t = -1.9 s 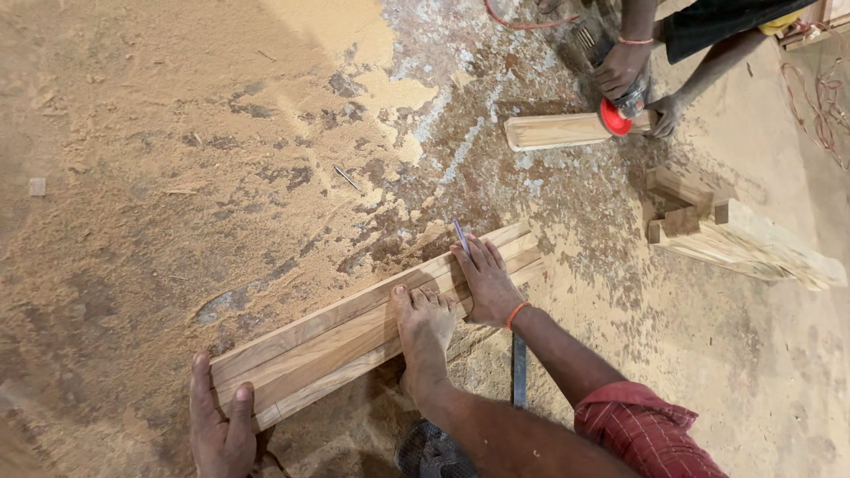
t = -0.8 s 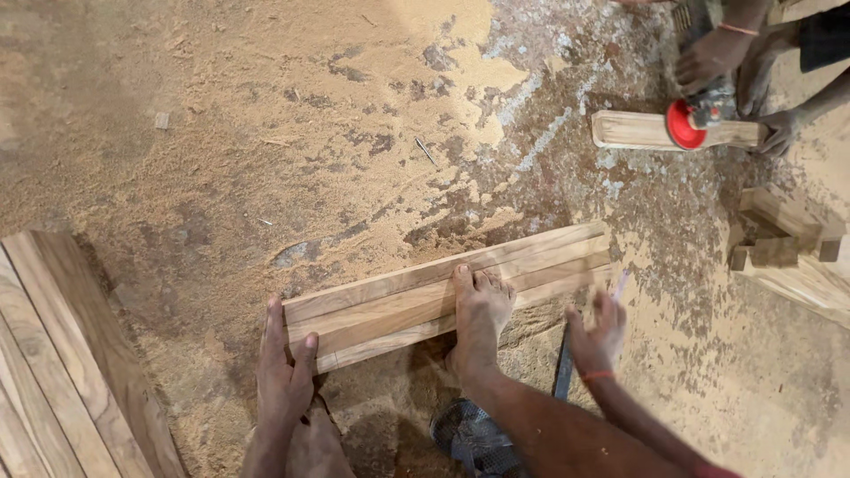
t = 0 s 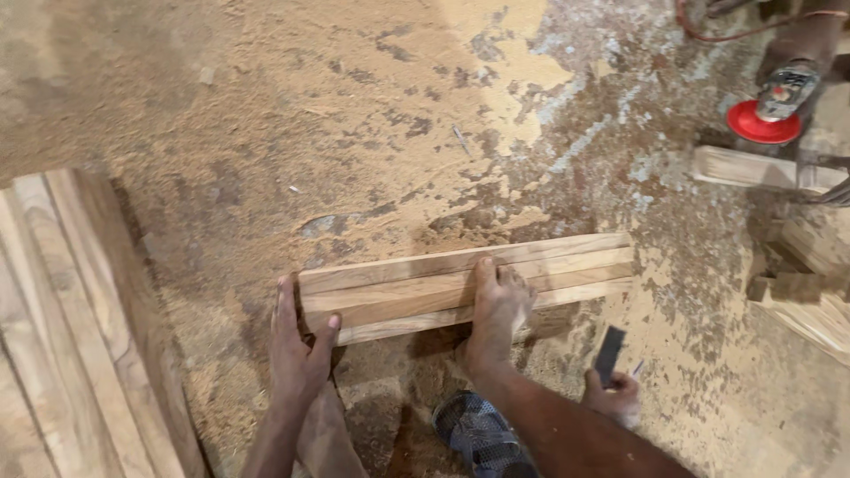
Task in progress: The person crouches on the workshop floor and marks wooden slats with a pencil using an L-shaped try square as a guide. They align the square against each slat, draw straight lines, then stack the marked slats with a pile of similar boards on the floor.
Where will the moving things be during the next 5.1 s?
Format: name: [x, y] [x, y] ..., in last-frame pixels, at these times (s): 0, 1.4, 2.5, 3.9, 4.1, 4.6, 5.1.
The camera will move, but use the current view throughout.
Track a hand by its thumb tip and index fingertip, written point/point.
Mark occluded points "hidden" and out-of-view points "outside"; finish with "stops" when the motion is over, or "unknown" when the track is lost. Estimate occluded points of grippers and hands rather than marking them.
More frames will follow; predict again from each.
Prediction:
black metal try square: [607, 361] [273, 326] [278, 311] [276, 316] [279, 318] [279, 316] [283, 311]
purple pen: [635, 370] [574, 180] [558, 190] stops
left hand: [333, 318]/[285, 279] [264, 376]/[273, 365] [285, 353]/[287, 344] [287, 356]/[288, 349] [288, 355]/[291, 347] [289, 355]/[292, 347] [291, 349]/[297, 342]
right hand: [587, 362]/[609, 368] [542, 252]/[543, 185] [545, 284]/[540, 197] [548, 278]/[540, 195] stops

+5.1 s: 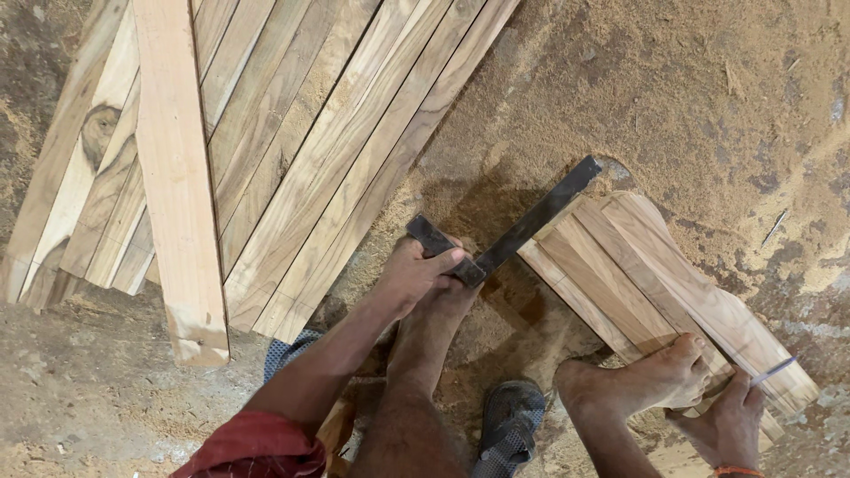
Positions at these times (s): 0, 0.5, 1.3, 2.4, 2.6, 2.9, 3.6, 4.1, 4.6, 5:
right hand: [661, 409]/[747, 356] [660, 410]/[744, 358] [661, 409]/[745, 358] [662, 411]/[742, 362] [682, 407]/[751, 366] [774, 398]/[784, 400] [778, 390]/[772, 388] [768, 389]/[753, 386] [761, 377]/[747, 375] [763, 368]/[758, 366]

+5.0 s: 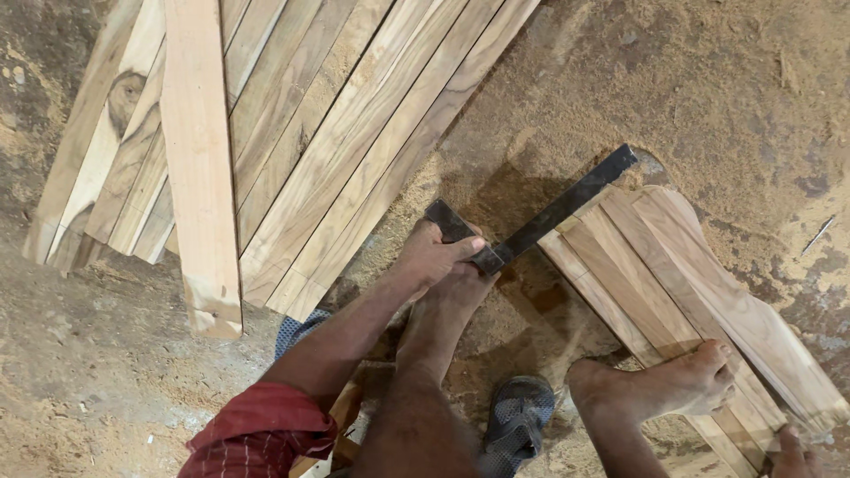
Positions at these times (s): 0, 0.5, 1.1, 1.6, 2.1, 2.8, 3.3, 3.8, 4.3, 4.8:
black metal try square: [539, 224] [531, 230] [529, 230] [560, 207] [545, 218] [574, 275] [566, 254] [556, 251] stops
purple pen: hidden hidden hidden hidden hidden hidden [719, 325] [673, 261] [657, 231] [664, 286]
left hand: [483, 243]/[479, 236] [475, 247]/[473, 241] [478, 245]/[478, 238] [504, 220]/[499, 215] [487, 232]/[482, 227] [505, 291]/[508, 279] [500, 271]/[500, 272] [490, 269]/[492, 270] stops
right hand: [793, 385]/[788, 383] [794, 400]/[790, 411] [787, 411]/[797, 407] [789, 409]/[800, 406] [787, 411]/[786, 419] [784, 441]/[826, 457] [659, 355]/[693, 330] [626, 326]/[657, 278] [601, 293]/[644, 241] [625, 308]/[644, 282]

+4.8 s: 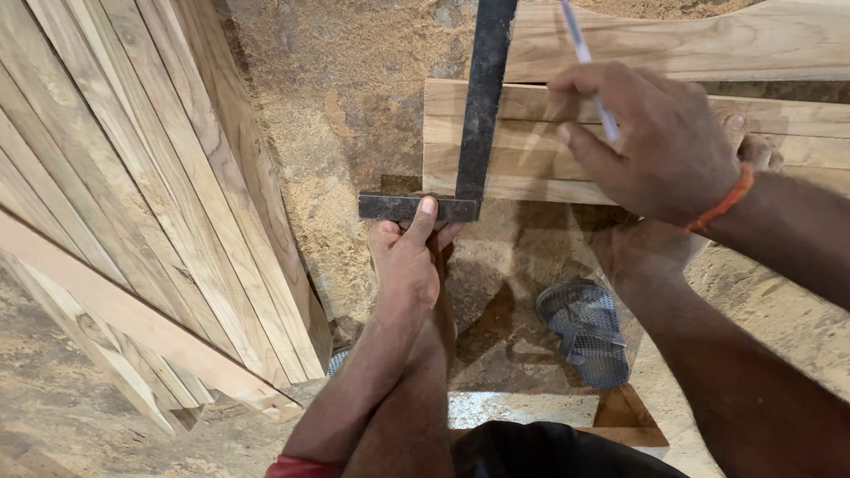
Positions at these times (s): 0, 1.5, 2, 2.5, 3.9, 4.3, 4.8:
purple pen: [588, 69] [517, 78] [480, 64] [470, 72] [480, 58] [480, 60] [600, 134]
left hand: [427, 202]/[431, 197] [426, 197]/[424, 200] [426, 198]/[423, 202] [424, 222]/[362, 186] [453, 222]/[463, 174] [452, 231]/[457, 186] [450, 229]/[452, 185]
right hand: [564, 133]/[564, 85] [508, 145]/[496, 105] [483, 189]/[474, 105] [484, 188]/[471, 108] [479, 189]/[463, 97] [482, 167]/[465, 91] [597, 137]/[567, 113]

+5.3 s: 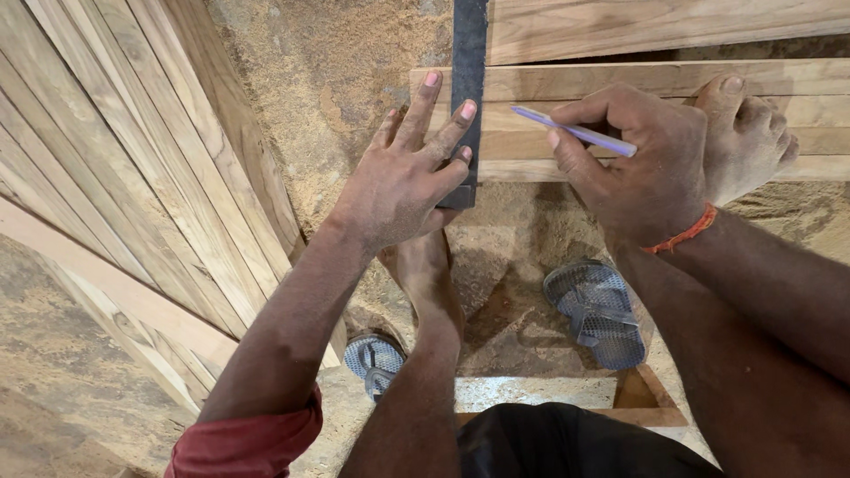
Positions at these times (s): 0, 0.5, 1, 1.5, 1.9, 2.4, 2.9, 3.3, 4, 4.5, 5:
purple pen: [574, 131] [566, 138] [565, 129] [546, 110] [536, 99] [536, 103] [534, 104] [535, 106] [534, 155] [536, 106] [541, 138]
left hand: [442, 207]/[456, 163] [442, 190]/[454, 165] [449, 181]/[464, 157] [453, 187]/[458, 163] [458, 182]/[455, 165] [458, 179]/[457, 163] [450, 179]/[459, 160] [456, 183]/[459, 161] [446, 172]/[461, 157] [451, 193]/[460, 161] [452, 185]/[460, 159]
right hand: [554, 129]/[562, 124] [546, 135]/[555, 131] [542, 123]/[556, 117] [533, 112]/[529, 91] [523, 103]/[519, 81] [523, 109]/[519, 84] [524, 108]/[522, 85] [523, 109]/[520, 85] [527, 144]/[514, 136] [530, 108]/[526, 95] [536, 139]/[524, 137]

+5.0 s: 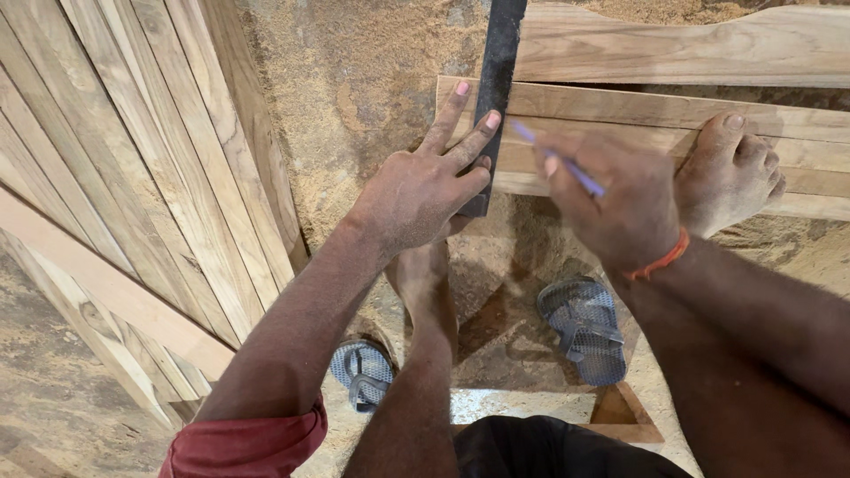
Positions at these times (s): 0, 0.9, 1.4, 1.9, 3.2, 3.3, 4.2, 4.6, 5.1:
black metal try square: [486, 137] [485, 137] [486, 137] [487, 139] [485, 138] [485, 138] [484, 136] [473, 140] [441, 174]
purple pen: [556, 157] [547, 164] [545, 189] [544, 179] [541, 184] [541, 191] [581, 169] [632, 151] [670, 136]
left hand: [458, 196]/[469, 171] [451, 190]/[468, 169] [451, 187]/[471, 168] [453, 188]/[470, 168] [452, 187]/[470, 168] [452, 191]/[469, 171] [436, 189]/[471, 170] [432, 209]/[426, 164] [458, 260]/[423, 244]
right hand: [552, 158]/[539, 155] [540, 170]/[531, 152] [535, 197]/[525, 174] [539, 183]/[530, 162] [536, 194]/[526, 168] [534, 194]/[525, 169] [574, 161]/[561, 155] [632, 148]/[619, 129] [649, 156]/[632, 139]

